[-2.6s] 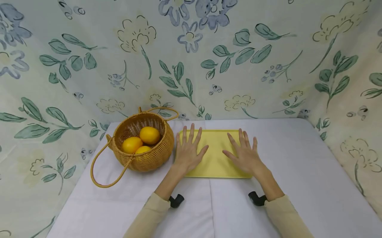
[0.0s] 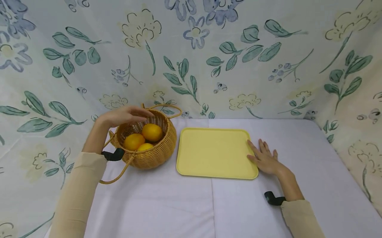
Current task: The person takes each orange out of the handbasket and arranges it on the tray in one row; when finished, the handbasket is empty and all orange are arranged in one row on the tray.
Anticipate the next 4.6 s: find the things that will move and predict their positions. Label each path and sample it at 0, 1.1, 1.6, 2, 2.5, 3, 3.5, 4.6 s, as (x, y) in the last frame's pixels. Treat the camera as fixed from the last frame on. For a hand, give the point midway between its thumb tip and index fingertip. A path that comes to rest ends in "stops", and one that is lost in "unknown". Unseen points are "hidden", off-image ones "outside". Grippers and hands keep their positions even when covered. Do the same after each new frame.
left hand: (152, 118) (159, 127) (158, 128) (159, 128) stops

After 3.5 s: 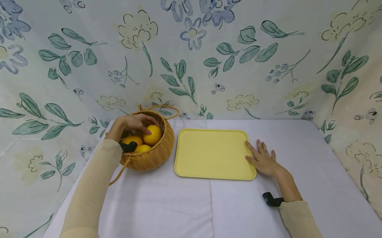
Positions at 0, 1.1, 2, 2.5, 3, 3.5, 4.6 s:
orange: (152, 135) (152, 135) (144, 127) (149, 116) (173, 115) (194, 127) (192, 132)
left hand: (158, 130) (159, 130) (150, 122) (151, 110) (179, 109) (202, 120) (198, 126)

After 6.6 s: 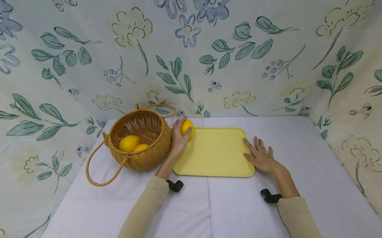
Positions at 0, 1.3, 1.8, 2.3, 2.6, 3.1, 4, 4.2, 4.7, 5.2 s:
orange: (130, 143) (130, 143) (130, 143) (130, 143) (130, 143) (130, 143) (130, 143) (130, 145) (131, 145) (142, 134)
left hand: (191, 122) (171, 68) (141, 63) (131, 86) (136, 107) (139, 130) (137, 141) (138, 142) (139, 143) (149, 131)

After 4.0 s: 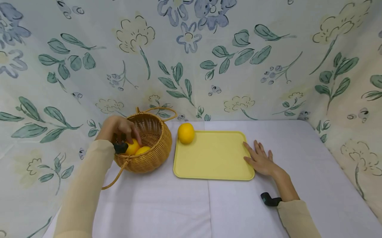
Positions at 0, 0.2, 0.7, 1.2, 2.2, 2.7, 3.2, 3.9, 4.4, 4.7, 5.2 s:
orange: (131, 147) (132, 147) (133, 147) (143, 137) (145, 138) (147, 139) (148, 139) (148, 136) (143, 125) (146, 111) (171, 107)
left hand: (138, 144) (139, 145) (140, 145) (150, 134) (151, 133) (153, 134) (154, 135) (153, 131) (142, 120) (144, 106) (172, 100)

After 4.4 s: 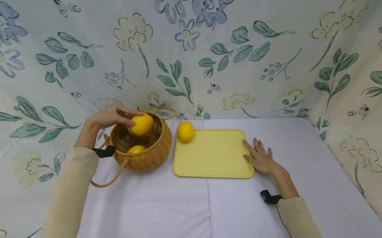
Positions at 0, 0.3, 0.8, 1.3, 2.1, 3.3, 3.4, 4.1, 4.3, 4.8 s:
orange: (141, 124) (144, 110) (169, 105) (195, 114) (211, 131) (204, 131) stops
left hand: (141, 119) (143, 104) (170, 99) (199, 108) (218, 126) (211, 128) stops

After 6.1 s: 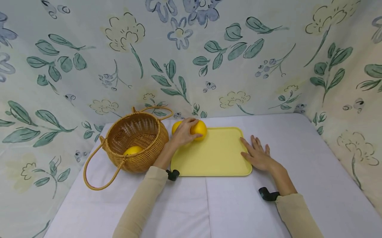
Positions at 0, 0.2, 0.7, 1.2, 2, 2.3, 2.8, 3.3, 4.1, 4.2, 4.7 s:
left hand: (203, 127) (203, 127) (204, 127) (202, 123) (165, 113) (147, 115) (143, 131) (142, 128) (139, 145) (139, 147) (140, 148)

